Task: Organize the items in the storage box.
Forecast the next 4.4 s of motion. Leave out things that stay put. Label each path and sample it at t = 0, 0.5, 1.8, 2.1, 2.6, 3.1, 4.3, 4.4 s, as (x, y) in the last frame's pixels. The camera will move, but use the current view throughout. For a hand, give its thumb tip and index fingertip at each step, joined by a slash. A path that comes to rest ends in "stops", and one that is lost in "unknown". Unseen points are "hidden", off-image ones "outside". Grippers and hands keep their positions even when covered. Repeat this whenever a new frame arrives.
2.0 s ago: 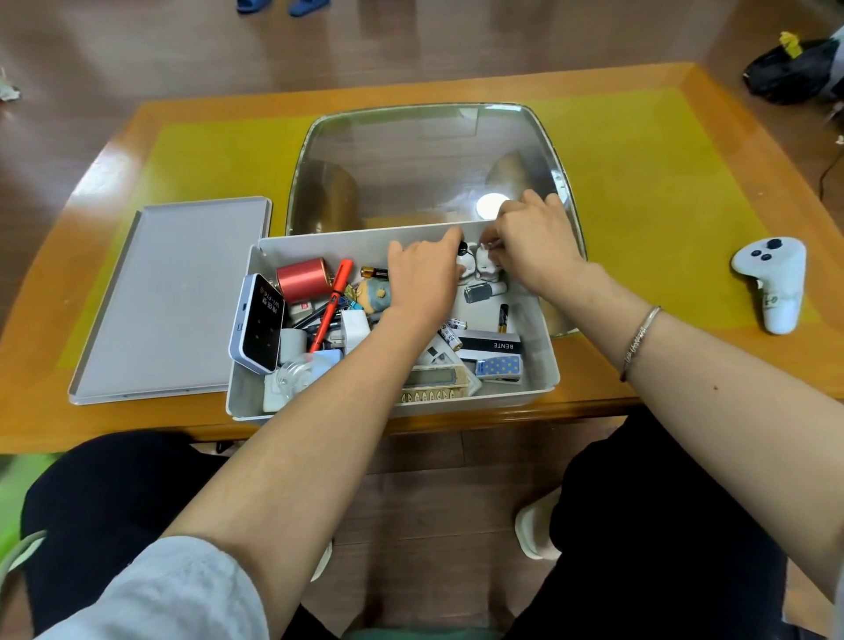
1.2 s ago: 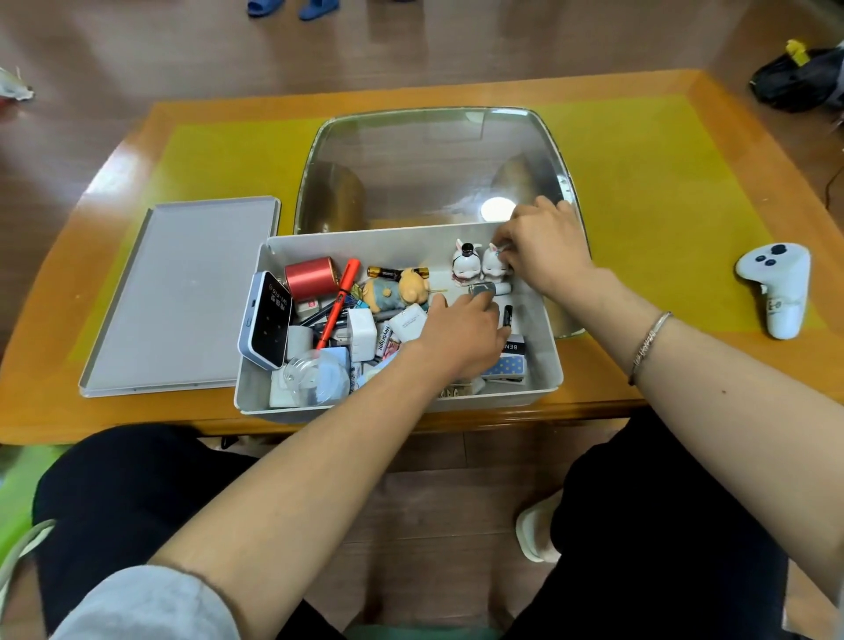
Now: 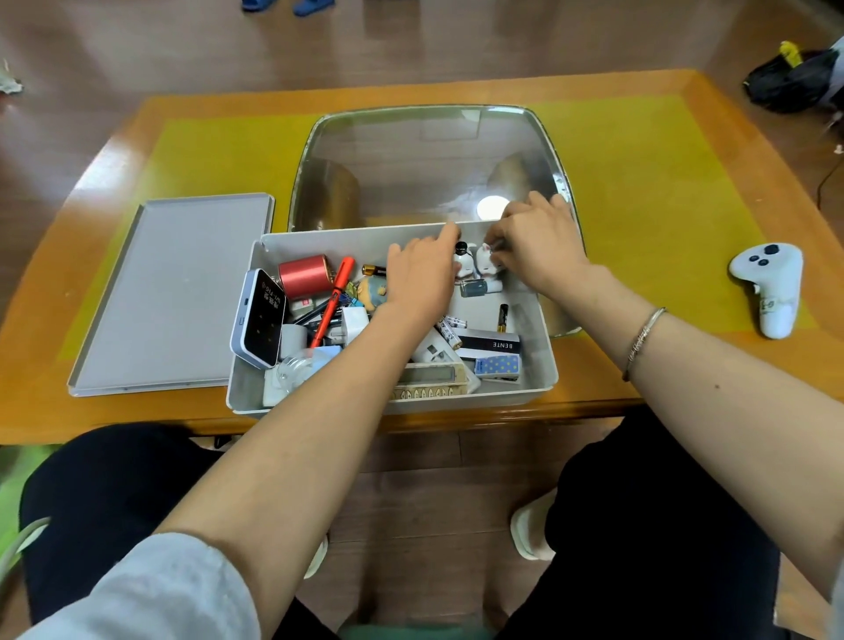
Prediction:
black-faced pocket Wi-Fi device: (260, 318) (260, 318) (260, 318) (260, 318) (260, 318) (260, 318) (263, 293) (263, 292)
left hand: (453, 254)/(449, 234) (443, 262)/(446, 240) (480, 316)/(470, 289) (473, 310)/(460, 279) (481, 320)/(472, 295) (474, 318)/(466, 297) (281, 337)/(257, 277) (285, 338)/(256, 276)
right hand: (492, 250)/(487, 235) (504, 245)/(496, 230) (468, 247)/(465, 228) (466, 255)/(469, 239) (470, 252)/(471, 236) (498, 248)/(493, 235) (377, 320)/(392, 280) (378, 323)/(389, 280)

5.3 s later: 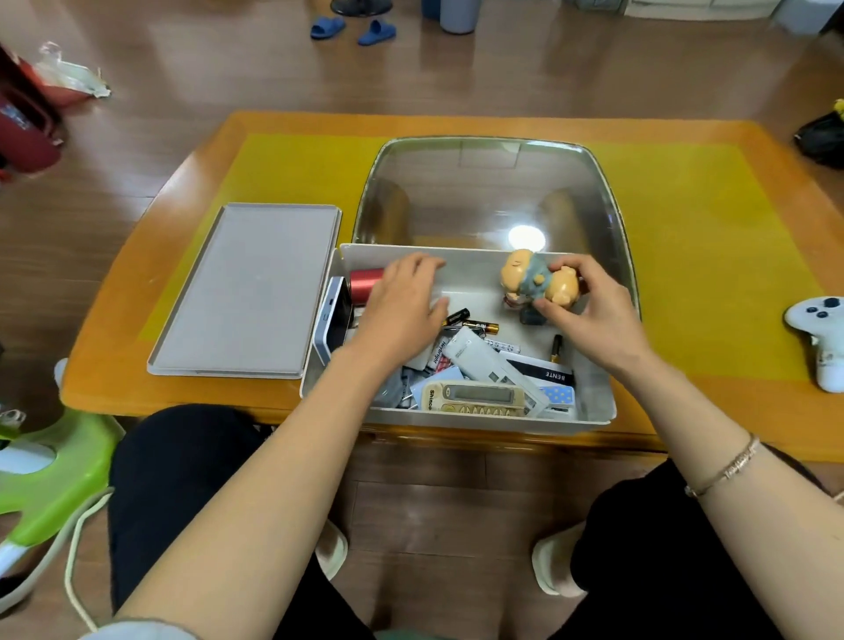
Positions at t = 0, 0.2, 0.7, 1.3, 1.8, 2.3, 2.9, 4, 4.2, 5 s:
orange figurine in blue outfit: (539, 280) (537, 290) (537, 291) (537, 291) (531, 291) (531, 290) (522, 293) (501, 276) (492, 274) (505, 260)
red metallic cylinder: (365, 285) (365, 285) (365, 285) (384, 286) (376, 288) (369, 292) (375, 287) (370, 283) (370, 282) (377, 285)
red pen: (402, 294) (404, 291) (405, 308) (423, 296) (413, 300) (401, 305) hidden hidden hidden (454, 315)
left hand: (448, 295)/(439, 254) (490, 325)/(469, 284) (498, 374)/(476, 342) (501, 332)/(465, 305) (475, 329)/(438, 310) (454, 353)/(421, 326) (480, 329)/(443, 325) (449, 313)/(443, 316) (443, 314)/(440, 318) (459, 307)/(445, 301)
right hand: (534, 304)/(548, 273) (533, 311)/(548, 284) (534, 312)/(547, 284) (534, 311)/(547, 283) (531, 312)/(542, 283) (533, 312)/(543, 280) (529, 315)/(536, 284) (506, 295)/(513, 263) (497, 292)/(505, 260) (510, 280)/(518, 249)

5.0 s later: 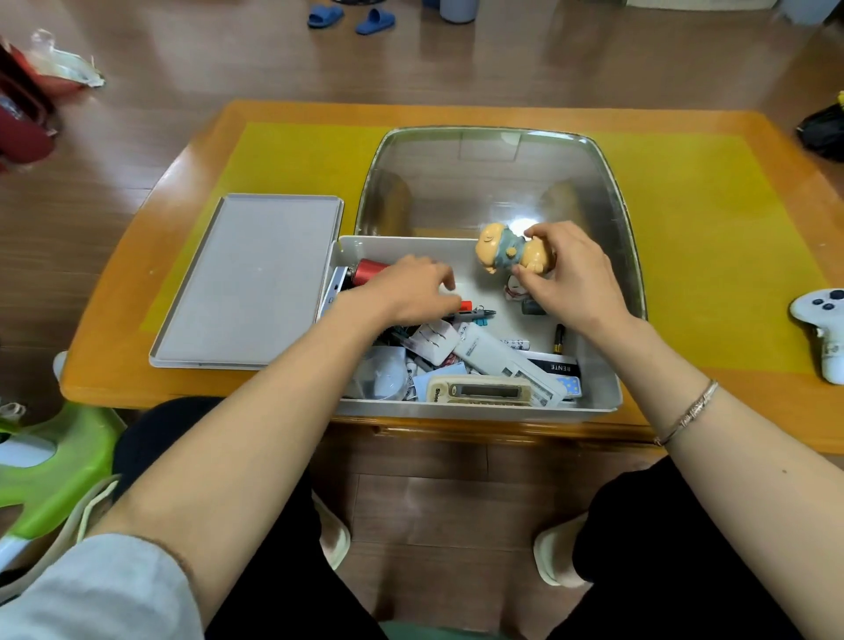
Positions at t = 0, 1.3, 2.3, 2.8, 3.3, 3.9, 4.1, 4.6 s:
orange figurine in blue outfit: (512, 251) (460, 297) (481, 290) stops
left hand: (465, 299)/(450, 293) (473, 354)/(461, 321) (454, 290)/(468, 280) (452, 295)/(473, 280) (455, 294)/(473, 277) (452, 296)/(465, 280) stops
right hand: (517, 271)/(525, 240) (472, 301)/(471, 269) (531, 313)/(520, 318) (545, 272)/(546, 266) (555, 269)/(547, 258) (530, 277)/(535, 250) (524, 276)/(530, 255) (525, 275)/(527, 252)

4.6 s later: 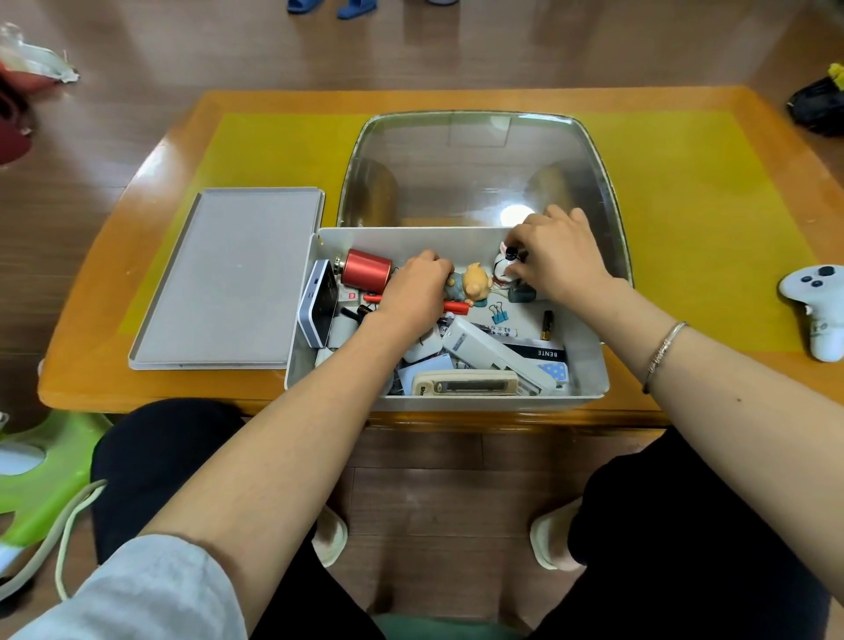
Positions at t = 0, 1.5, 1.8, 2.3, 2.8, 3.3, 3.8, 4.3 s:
black-faced pocket Wi-Fi device: (318, 303) hidden (323, 292) (319, 290) (319, 294) (318, 287) (448, 272) (533, 280)
teal binder clip: (498, 315) hidden (439, 297) (367, 329) hidden hidden hidden hidden
white charger block: (423, 344) (423, 344) (423, 344) (423, 344) (423, 344) (405, 330) (416, 335) (416, 335)
left hand: (436, 284)/(444, 271) (369, 295)/(369, 274) (332, 310)/(310, 269) (323, 304)/(299, 294) (327, 318)/(299, 302) (308, 280)/(286, 280) (423, 246)/(413, 239) (475, 354)/(480, 323)
right hand: (510, 262)/(511, 239) (508, 304)/(503, 308) (442, 289)/(442, 292) (432, 286)/(431, 284) (471, 310)/(490, 320) (407, 334)/(396, 328) (465, 283)/(462, 232) (550, 283)/(560, 297)

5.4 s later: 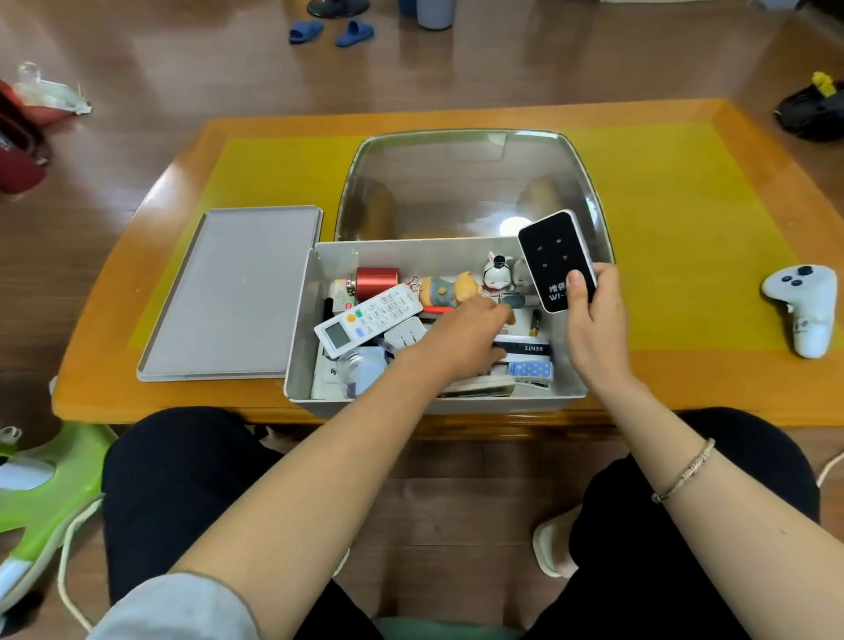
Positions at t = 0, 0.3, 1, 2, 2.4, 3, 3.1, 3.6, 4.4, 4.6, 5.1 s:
black-faced pocket Wi-Fi device: (558, 261) (550, 264) (556, 262) (555, 263) (554, 265) (552, 265) (552, 266) (553, 265) (522, 299) (517, 318) (508, 326)
slim black and white box: (521, 346) (520, 351) (376, 288) (383, 308) stops
blue patterned stapler: (530, 369) (530, 369) (530, 369) (533, 358) (445, 285) (394, 289) (385, 290) (343, 293) stops
cream retro-style digital clock: (477, 385) (477, 385) (477, 385) (463, 347) (455, 326) (381, 330) (393, 327) (374, 331) stops
black and gold battery: (535, 322) (535, 322) (535, 322) (535, 322) (535, 322) (535, 322) (535, 322) (536, 320) (498, 372) stops
left hand: (503, 350)/(507, 316) (506, 365)/(505, 328) (349, 308)/(355, 284) (502, 355)/(535, 338) (417, 302)/(438, 270) (335, 322)/(359, 289) (353, 319)/(369, 275) (525, 347)/(552, 333) (475, 350)/(486, 343) (474, 344)/(481, 339) (491, 359)/(479, 342)
right hand: (574, 273)/(572, 277) (568, 275)/(568, 276) (572, 274)/(570, 276) (573, 273)/(573, 277) (570, 274)/(570, 278) (569, 275)/(570, 277) (570, 274)/(568, 278) (570, 275)/(573, 278) (533, 293)/(539, 282) (525, 308)/(530, 294) (522, 302)/(520, 290)

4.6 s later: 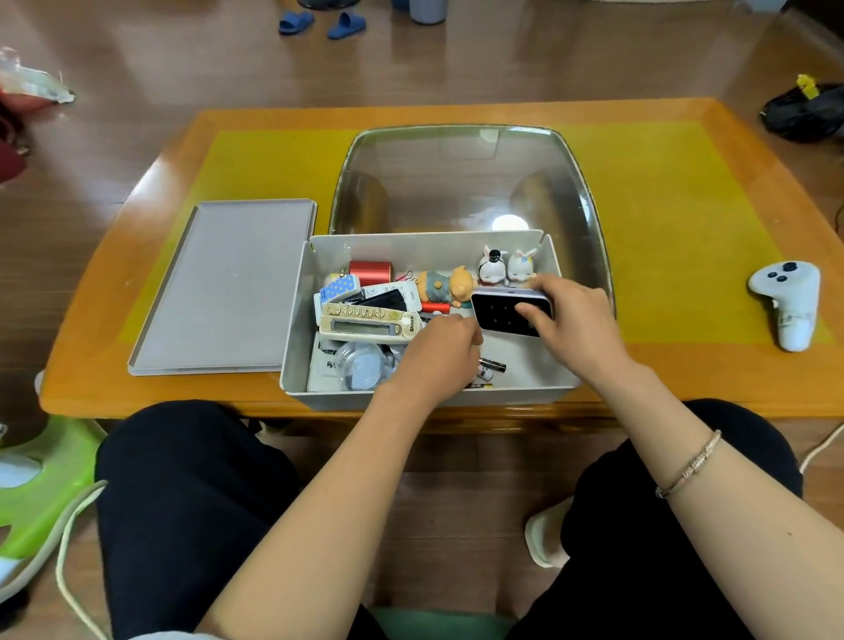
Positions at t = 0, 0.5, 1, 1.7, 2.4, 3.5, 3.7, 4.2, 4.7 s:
cream retro-style digital clock: (369, 323) (369, 323) (369, 323) (369, 323) (369, 323) (369, 323) (373, 320) (364, 317) (339, 304)
left hand: (469, 337)/(476, 333) (486, 352)/(473, 336) (490, 360)/(470, 320) (496, 357)/(479, 342) (483, 363)/(469, 337) (366, 309)/(339, 270) (354, 310)/(310, 280) (346, 310)/(321, 276) (328, 308)/(324, 293)
right hand: (519, 302)/(524, 288) (516, 296)/(514, 284) (516, 352)/(496, 313) (504, 361)/(486, 310) (503, 351)/(502, 314) (562, 328)/(559, 275) (555, 320)/(551, 264) (460, 300)/(453, 269) (402, 306)/(385, 278)

